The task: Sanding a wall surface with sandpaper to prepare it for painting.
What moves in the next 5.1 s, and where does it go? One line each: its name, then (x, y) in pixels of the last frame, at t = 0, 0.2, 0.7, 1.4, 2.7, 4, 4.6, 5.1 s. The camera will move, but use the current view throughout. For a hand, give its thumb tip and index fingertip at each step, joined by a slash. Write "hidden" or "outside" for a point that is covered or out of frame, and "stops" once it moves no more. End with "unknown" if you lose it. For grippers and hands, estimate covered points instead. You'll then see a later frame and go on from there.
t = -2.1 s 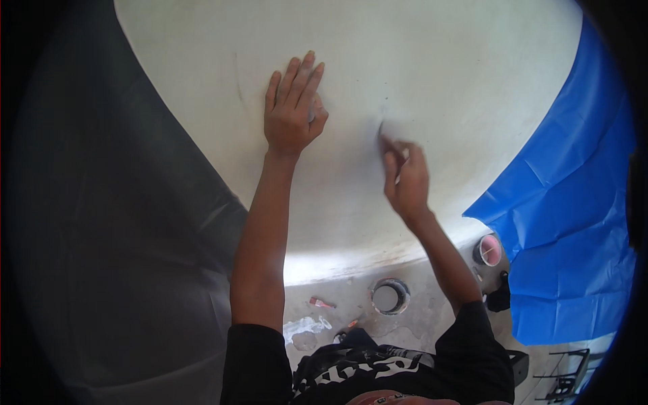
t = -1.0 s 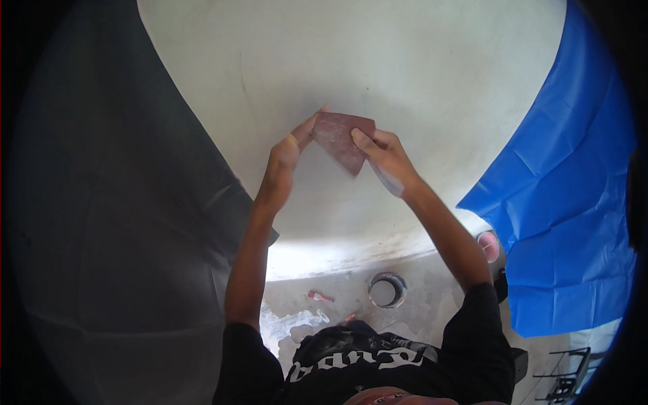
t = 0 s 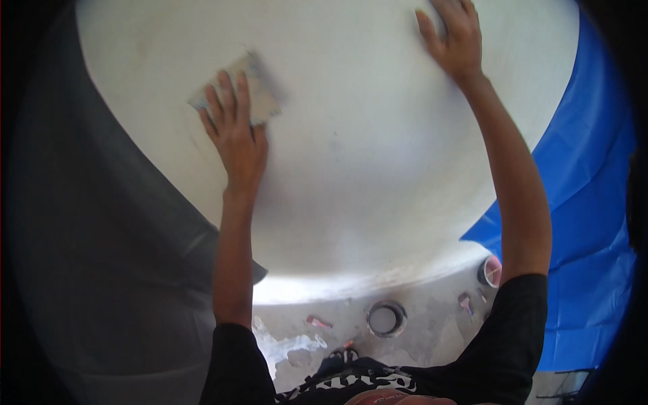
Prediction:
sheet of sandpaper: (239, 94) (221, 81) (246, 129) (178, 107) (252, 141) (275, 144) (346, 227) (260, 141)
left hand: (250, 115)/(241, 74) (245, 100)/(236, 68) (260, 151)/(254, 123) (201, 130)/(186, 100) (272, 163)/(271, 127) (301, 161)/(296, 130) (346, 249)/(358, 232) (291, 165)/(282, 129)
right hand: (421, 8)/outside outside (421, 3)/outside (424, 6)/outside (431, 0)/outside (443, 10)/outside stops

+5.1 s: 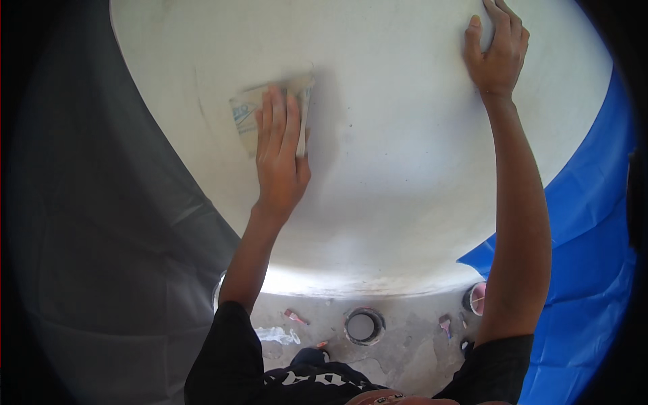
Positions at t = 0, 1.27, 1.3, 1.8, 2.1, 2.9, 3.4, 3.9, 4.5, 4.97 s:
sheet of sandpaper: (271, 114) hidden hidden (379, 66) (336, 121) (326, 106) (294, 206) (293, 144) (291, 231) (303, 176)
left hand: (299, 146)/(297, 106) outside outside outside outside outside outside outside outside outside
right hand: (483, 21)/(490, 1) outside outside (331, 85)/(356, 33) (312, 146)/(314, 104) (325, 138)/(304, 91) (294, 224)/(284, 199) (285, 168)/(268, 137) (291, 240)/(283, 219) (300, 198)/(287, 172)

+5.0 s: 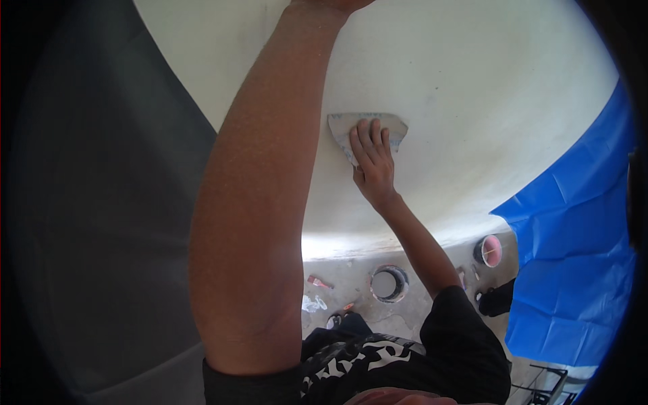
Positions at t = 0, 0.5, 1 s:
sheet of sandpaper: (366, 134) (489, 27) outside
right hand: (360, 157)/(351, 130) (479, 48)/(489, 48) (445, 11)/outside

